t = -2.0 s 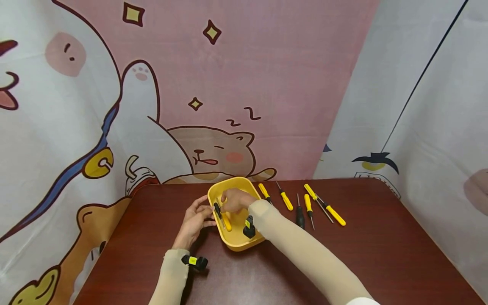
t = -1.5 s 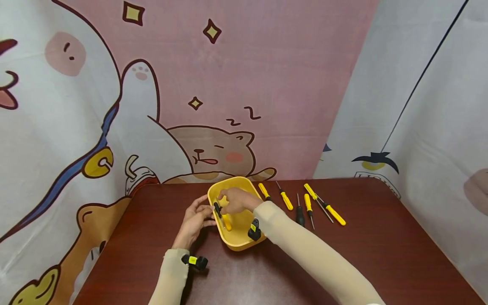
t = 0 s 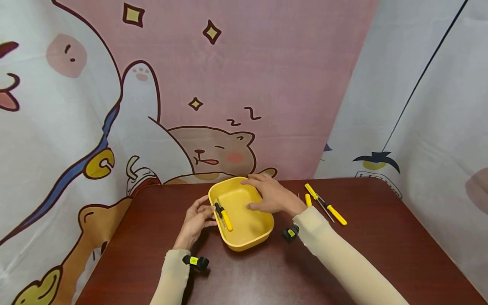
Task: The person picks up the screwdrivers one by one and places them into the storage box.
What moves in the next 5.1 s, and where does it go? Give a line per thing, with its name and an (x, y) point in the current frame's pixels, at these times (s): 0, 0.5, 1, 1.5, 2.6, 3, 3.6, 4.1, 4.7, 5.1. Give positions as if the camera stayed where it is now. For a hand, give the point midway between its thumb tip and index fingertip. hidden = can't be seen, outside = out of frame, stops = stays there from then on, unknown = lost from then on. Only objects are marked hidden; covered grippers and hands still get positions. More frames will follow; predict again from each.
right hand: (249, 195) (266, 192) (278, 191) (290, 188) (319, 191) (326, 199) (336, 206) stops

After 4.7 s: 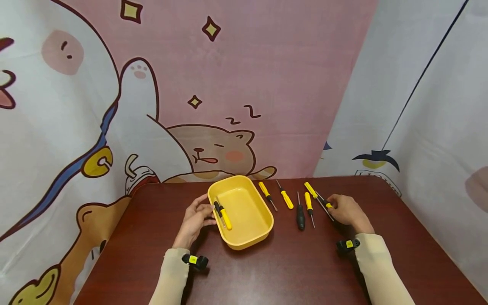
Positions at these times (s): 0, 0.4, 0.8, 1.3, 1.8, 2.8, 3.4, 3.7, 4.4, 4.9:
yellow screwdriver with black collar: (330, 207) (331, 206) (332, 204) (331, 201) (326, 196) (315, 193) (305, 192) (299, 191) (283, 191) (277, 190)
right hand: (335, 207) (336, 207) (337, 205) (335, 199) (331, 194) (319, 190) (310, 190) (303, 190) (287, 189) (280, 189)

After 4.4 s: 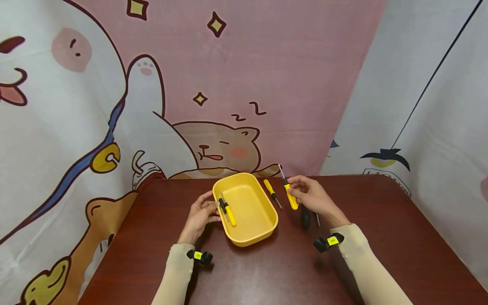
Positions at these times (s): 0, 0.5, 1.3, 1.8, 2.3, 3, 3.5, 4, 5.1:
yellow screwdriver with black collar: (288, 189) (282, 189) (267, 190) (259, 191) (249, 195) (241, 199) (238, 203) (236, 205) (232, 208)
right hand: (293, 188) (285, 187) (271, 189) (263, 191) (254, 195) (245, 198) (242, 202) (241, 207) (238, 208)

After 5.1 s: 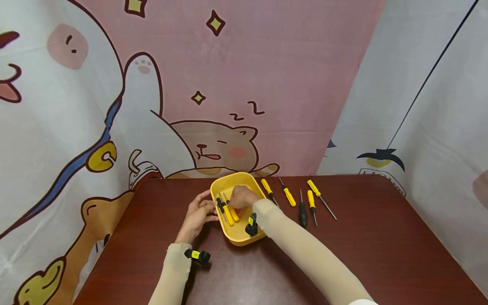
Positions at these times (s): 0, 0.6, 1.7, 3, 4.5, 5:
right hand: (236, 207) (236, 208) (229, 200) (248, 194) (282, 179) (295, 177)

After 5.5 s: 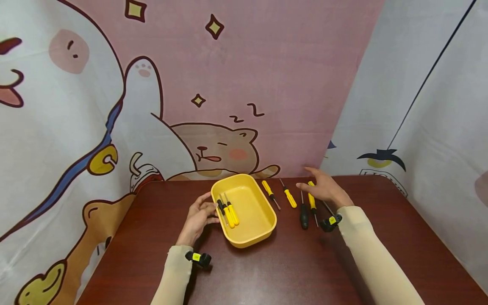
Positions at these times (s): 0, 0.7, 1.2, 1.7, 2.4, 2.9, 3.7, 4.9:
long yellow-handled screwdriver: (319, 197) (320, 196) (320, 196) (319, 196) (319, 196) (319, 194) (312, 191) (293, 187)
right hand: (307, 177) (317, 183) (320, 187) (320, 188) (320, 189) (320, 187) (313, 183) (296, 176)

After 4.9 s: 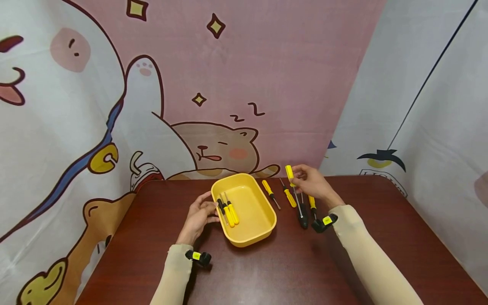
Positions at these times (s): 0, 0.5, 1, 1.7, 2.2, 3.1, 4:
long yellow-handled screwdriver: (294, 186) (284, 186) (275, 185) (266, 186) (261, 186) (249, 191) (240, 197)
right hand: (296, 175) (286, 175) (278, 175) (268, 176) (262, 176) (250, 181) (241, 188)

